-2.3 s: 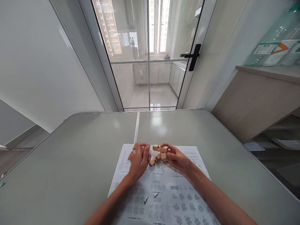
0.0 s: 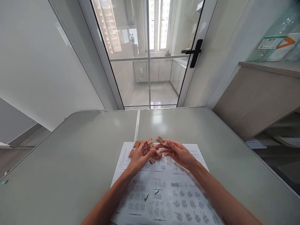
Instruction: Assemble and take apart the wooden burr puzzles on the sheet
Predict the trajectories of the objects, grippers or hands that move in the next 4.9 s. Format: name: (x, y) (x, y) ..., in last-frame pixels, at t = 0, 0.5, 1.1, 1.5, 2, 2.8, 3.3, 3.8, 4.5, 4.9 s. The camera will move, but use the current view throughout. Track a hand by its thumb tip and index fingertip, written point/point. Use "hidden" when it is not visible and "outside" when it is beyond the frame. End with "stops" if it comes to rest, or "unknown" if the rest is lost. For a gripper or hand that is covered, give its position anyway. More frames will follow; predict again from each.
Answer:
chunky wooden burr puzzle: (150, 144) (155, 148) (154, 151) (156, 153) (154, 151) (155, 154) (154, 150) (146, 144) (154, 148) (155, 150)
notched wooden bar: (154, 159) (154, 159) (154, 159) (154, 159) (154, 159) (154, 159) (154, 159) (158, 153) (161, 149) hidden
left hand: (156, 149)/(155, 141) (159, 153)/(157, 140) (161, 157)/(158, 142) (160, 160)/(160, 146) (157, 154)/(158, 145) (157, 154)/(160, 149) (161, 159)/(154, 144) (153, 147)/(146, 138) (160, 156)/(153, 143) (160, 157)/(154, 145)
right hand: (168, 142)/(160, 143) (164, 146)/(156, 145) (161, 147)/(162, 153) (161, 146)/(163, 154) (161, 148)/(160, 151) (160, 149)/(163, 155) (162, 144)/(162, 150) (158, 156)/(157, 156) (160, 150)/(159, 148) (160, 153)/(162, 151)

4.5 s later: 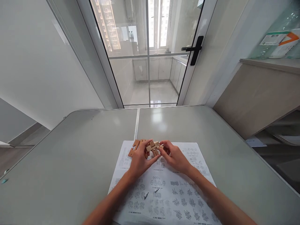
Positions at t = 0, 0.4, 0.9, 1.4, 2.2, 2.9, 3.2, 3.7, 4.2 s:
chunky wooden burr puzzle: (154, 147) (154, 149) (154, 150) (154, 150) (155, 152) (156, 153) (155, 154) (155, 152) (156, 154)
left hand: (159, 155)/(152, 142) (159, 156)/(154, 143) (160, 157)/(155, 144) (154, 149)/(155, 143) (160, 160)/(158, 144) (160, 161)/(159, 145) (159, 162)/(159, 145) (162, 160)/(158, 143) (163, 164)/(161, 146)
right hand: (160, 149)/(159, 147) (160, 151)/(161, 150) (159, 153)/(160, 151) (159, 153)/(160, 152) (160, 152)/(160, 151) (160, 155)/(159, 155) (158, 157)/(158, 156) (161, 148)/(158, 147) (161, 147)/(162, 156)

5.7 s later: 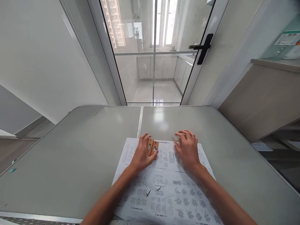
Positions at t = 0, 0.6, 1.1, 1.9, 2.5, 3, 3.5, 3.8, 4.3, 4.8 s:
flat slotted wooden piece: (150, 146) (157, 150) (156, 152) (154, 154) (155, 158) (162, 142) (161, 143) (165, 140) (166, 139) (168, 135)
flat slotted wooden piece: (155, 147) (163, 152) (162, 152) (164, 153) (165, 143) (165, 143) (160, 159) (159, 160) (166, 158) (164, 146)
left hand: (156, 151)/(153, 137) (153, 146)/(148, 148) (154, 147)/(153, 141) (149, 139)/(149, 137) (146, 141)/(147, 136) (157, 148)/(155, 147) (164, 164)/(161, 156) (157, 159)/(163, 151) (159, 161)/(159, 157) (157, 146)/(156, 151)
right hand: (177, 140)/(174, 136) (160, 158)/(160, 142) (162, 158)/(159, 141) (159, 157)/(155, 147) (160, 155)/(161, 158) (169, 139)/(166, 142) (167, 141)/(164, 147) (170, 138)/(170, 147) (170, 137)/(170, 144) (171, 137)/(167, 138)

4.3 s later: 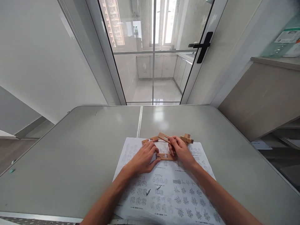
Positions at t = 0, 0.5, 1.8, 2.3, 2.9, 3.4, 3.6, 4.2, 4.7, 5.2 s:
flat slotted wooden piece: (165, 138) (167, 134) (162, 135) (155, 140) (159, 137) (159, 137) (160, 137) (158, 139) (161, 136) (161, 137)
flat slotted wooden piece: (165, 157) (163, 145) (156, 140) (159, 138) (160, 143) stops
left hand: (159, 160)/(158, 156) (156, 146)/(156, 150) (152, 139)/(152, 146) (156, 142)/(156, 146) (161, 146)/(157, 151) (160, 146)/(156, 151) (160, 145)/(156, 151) (159, 144)/(156, 152) (150, 144)/(149, 138) (150, 142)/(150, 143)
right hand: (170, 137)/(169, 143) (171, 136)/(167, 137) (166, 146)/(162, 133) (162, 150)/(156, 137) (168, 145)/(162, 134) (169, 145)/(161, 136) (168, 146)/(161, 136) (168, 146)/(160, 138) (168, 141)/(164, 134) (168, 142)/(163, 136)

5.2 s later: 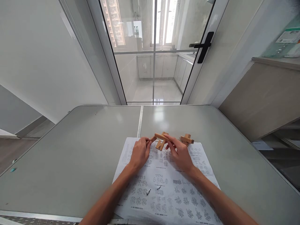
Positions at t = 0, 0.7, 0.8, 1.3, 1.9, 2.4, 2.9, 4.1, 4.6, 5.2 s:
flat slotted wooden piece: (161, 137) (159, 139) (159, 139) (160, 142) (159, 144) (162, 143) (161, 145) (159, 140) stops
flat slotted wooden piece: (161, 143) (160, 145) (160, 145) (162, 149) (159, 151) (158, 149) (157, 151) (160, 143) (158, 147) (158, 148)
left hand: (151, 142)/(150, 143) (149, 135)/(150, 141) (149, 135)/(150, 142) (148, 137)/(158, 139) (148, 137)/(156, 135) (147, 138)/(153, 133) (151, 140)/(158, 136) (160, 144)/(160, 151) (151, 138)/(156, 136) (153, 139)/(161, 138)
right hand: (169, 142)/(164, 136) (167, 143)/(161, 138) (166, 143)/(161, 138) (165, 145)/(159, 141) (163, 147)/(157, 142) (165, 147)/(161, 139) (164, 148)/(161, 138) (169, 147)/(161, 140) (167, 148)/(159, 142) (168, 148)/(159, 142)

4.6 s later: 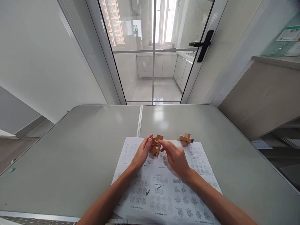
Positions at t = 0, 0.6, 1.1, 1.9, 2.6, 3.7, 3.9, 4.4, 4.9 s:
flat slotted wooden piece: (154, 143) (154, 143) (152, 144) (152, 144) (155, 136) (158, 138) (158, 138) (156, 140) (160, 137)
flat slotted wooden piece: (157, 141) (158, 141) (155, 143) (155, 144) (161, 139) (161, 139) (161, 139) (159, 142) (163, 138)
flat slotted wooden piece: (157, 147) (158, 147) (154, 147) (155, 142) (161, 139) (161, 141) (161, 141) (157, 145) (161, 139)
left hand: (151, 137)/(156, 135) (153, 138)/(160, 138) (149, 137)/(153, 137) (147, 138)/(156, 138) (158, 143)/(155, 138) (159, 144)/(158, 142) (159, 144)/(159, 141) (152, 138)/(158, 144) (157, 141)/(160, 144)
right hand: (167, 148)/(158, 141) (167, 148)/(158, 141) (161, 150)/(154, 142) (161, 150)/(155, 141) (166, 145)/(161, 137) (167, 145)/(161, 137) (167, 145)/(161, 136) (164, 147)/(163, 143) (167, 143)/(167, 145)

